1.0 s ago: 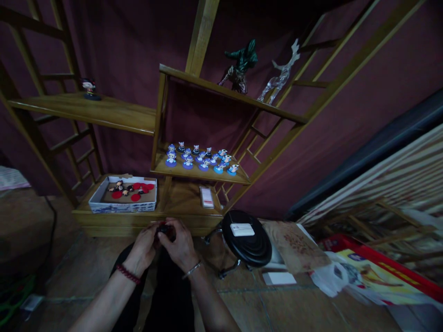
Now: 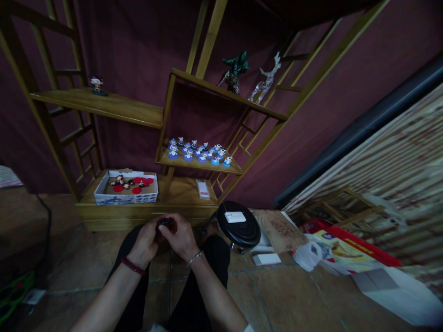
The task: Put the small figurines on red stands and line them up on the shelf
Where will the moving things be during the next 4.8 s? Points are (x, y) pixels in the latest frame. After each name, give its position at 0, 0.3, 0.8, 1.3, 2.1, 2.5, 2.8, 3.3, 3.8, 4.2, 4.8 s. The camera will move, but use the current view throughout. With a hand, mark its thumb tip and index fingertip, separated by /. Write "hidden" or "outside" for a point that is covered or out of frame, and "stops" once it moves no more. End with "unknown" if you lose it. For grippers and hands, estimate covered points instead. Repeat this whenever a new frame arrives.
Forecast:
small black-haired figurine: (165, 222) (165, 224) (171, 225) (167, 226) (149, 216) (151, 211) (155, 208) (133, 209) (135, 210) (153, 213) (145, 212)
right hand: (162, 227)/(163, 219) (162, 228)/(163, 220) (168, 230)/(169, 221) (164, 230)/(165, 221) (144, 222)/(146, 212) (147, 217)/(149, 208) (151, 214)/(154, 205) (129, 214)/(134, 205) (129, 216)/(134, 206) (148, 218)/(153, 206) (140, 219)/(144, 210)

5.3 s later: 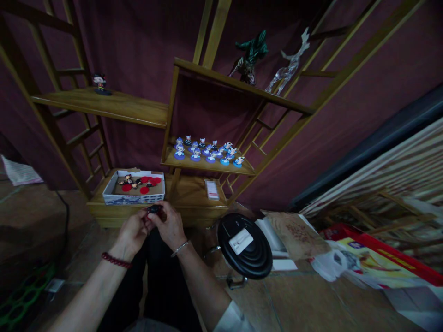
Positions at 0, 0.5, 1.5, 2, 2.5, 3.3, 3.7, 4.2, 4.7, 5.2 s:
small black-haired figurine: (155, 209) (158, 208) (160, 206) (158, 204) (156, 202) (150, 199) (149, 197) stops
left hand: (150, 215)/(153, 207) (150, 213)/(153, 207) (152, 212)/(153, 208) (149, 209)/(152, 208) (149, 207)/(151, 205) (145, 205)/(148, 203) stops
right hand: (151, 216)/(154, 205) (153, 213)/(155, 204) (155, 210)/(155, 202) (152, 210)/(153, 201) (151, 208)/(151, 198) (148, 205)/(146, 192) stops

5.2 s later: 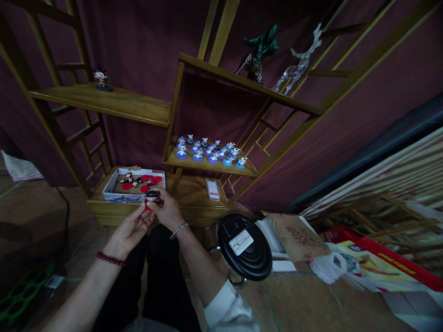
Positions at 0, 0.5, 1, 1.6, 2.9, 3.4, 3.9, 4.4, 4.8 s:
small black-haired figurine: (153, 196) (154, 198) (157, 197) (160, 195) (161, 200) (162, 200) (158, 201) (156, 202) (154, 202)
left hand: (146, 205)/(149, 201) (145, 207)/(148, 202) (146, 209)/(148, 199) (147, 207)/(148, 194) (153, 210)/(155, 203) (154, 210)/(154, 204) (149, 209)/(153, 206) (148, 210)/(152, 208) (146, 211)/(148, 206)
right hand: (149, 203)/(149, 191) (151, 204)/(150, 190) (153, 203)/(153, 190) (155, 201)/(154, 189) (159, 206)/(154, 194) (159, 206)/(154, 194) (155, 207)/(151, 195) stops

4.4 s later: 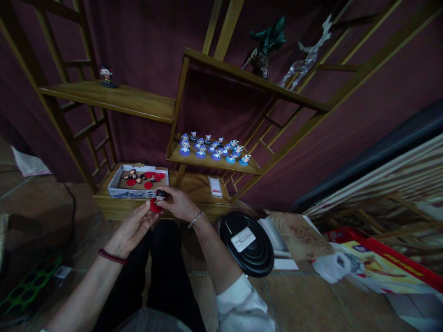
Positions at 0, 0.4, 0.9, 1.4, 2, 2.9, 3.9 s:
small black-haired figurine: (161, 196) (159, 197) (158, 202) (158, 206) (165, 212) (167, 213) (148, 201)
round red stand: (156, 207) (154, 206) (153, 213) (152, 217) (158, 222) (159, 224) (143, 210)
left hand: (152, 204)/(157, 202) (150, 205)/(153, 201) (150, 211)/(154, 207) (150, 215)/(153, 210) (156, 218)/(160, 215) (157, 221)/(162, 218) (140, 209)/(144, 205)
right hand: (158, 203)/(153, 192) (157, 203)/(151, 191) (156, 210)/(150, 198) (154, 214)/(148, 201) (162, 219)/(157, 204) (163, 221)/(160, 206) (145, 208)/(140, 194)

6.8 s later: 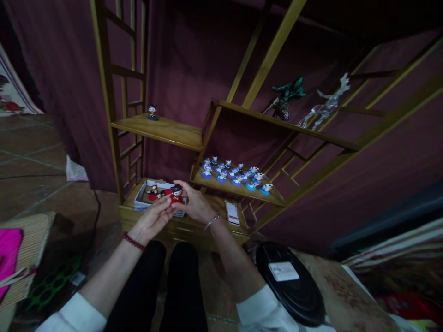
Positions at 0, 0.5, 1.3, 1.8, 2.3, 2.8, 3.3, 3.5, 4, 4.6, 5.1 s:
small black-haired figurine: (176, 192) (171, 190) (160, 178) (176, 182) (175, 186) (167, 184) (164, 181) (166, 180) (162, 175) (149, 163) (153, 164)
round red stand: (175, 199) (170, 197) (160, 187) (173, 190) (174, 195) (167, 194) (163, 190) (164, 190) (160, 183) (147, 171) (150, 172)
left hand: (171, 201)/(172, 196) (164, 198)/(165, 193) (155, 189)/(156, 183) (170, 192)/(171, 187) (171, 195)/(172, 190) (164, 193)/(164, 189) (159, 191)/(161, 186) (160, 190)/(162, 186) (153, 184)/(157, 177) (138, 173)/(142, 166) (144, 175)/(147, 168)
right hand: (172, 207)/(173, 182) (168, 202)/(167, 181) (158, 191)/(157, 170) (175, 192)/(174, 175) (176, 193)/(171, 179) (167, 191)/(163, 178) (160, 196)/(161, 175) (161, 196)/(162, 174) (158, 188)/(160, 168) (144, 177)/(145, 157) (148, 178)/(150, 157)

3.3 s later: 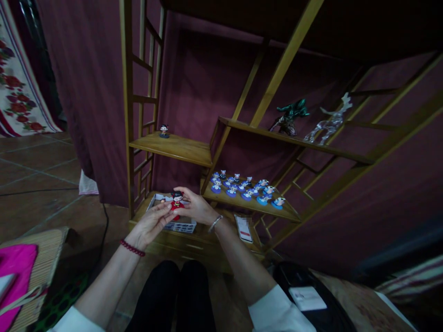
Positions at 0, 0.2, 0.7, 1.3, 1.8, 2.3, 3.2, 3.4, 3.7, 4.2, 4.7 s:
small black-haired figurine: (177, 197) (179, 197) (176, 192) (163, 180) (168, 182) (183, 186) (163, 183) (163, 183) (170, 181) (186, 185) (191, 187)
round red stand: (176, 207) (177, 206) (173, 200) (161, 188) (165, 189) (179, 193) (160, 191) (160, 191) (168, 189) (183, 192) (187, 195)
left hand: (172, 207)/(174, 202) (173, 207)/(175, 202) (166, 200)/(170, 194) (153, 190)/(157, 183) (159, 192)/(161, 185) (172, 199)/(174, 191) (152, 198)/(153, 190) (153, 196)/(154, 189) (160, 196)/(161, 188) (177, 202)/(179, 194) (186, 202)/(186, 198)
right hand: (174, 212)/(174, 191) (175, 212)/(175, 190) (172, 205)/(173, 185) (160, 194)/(160, 174) (163, 195)/(164, 175) (179, 200)/(180, 179) (158, 197)/(160, 177) (158, 196)/(160, 177) (165, 194)/(167, 175) (181, 197)/(183, 177) (187, 201)/(188, 179)

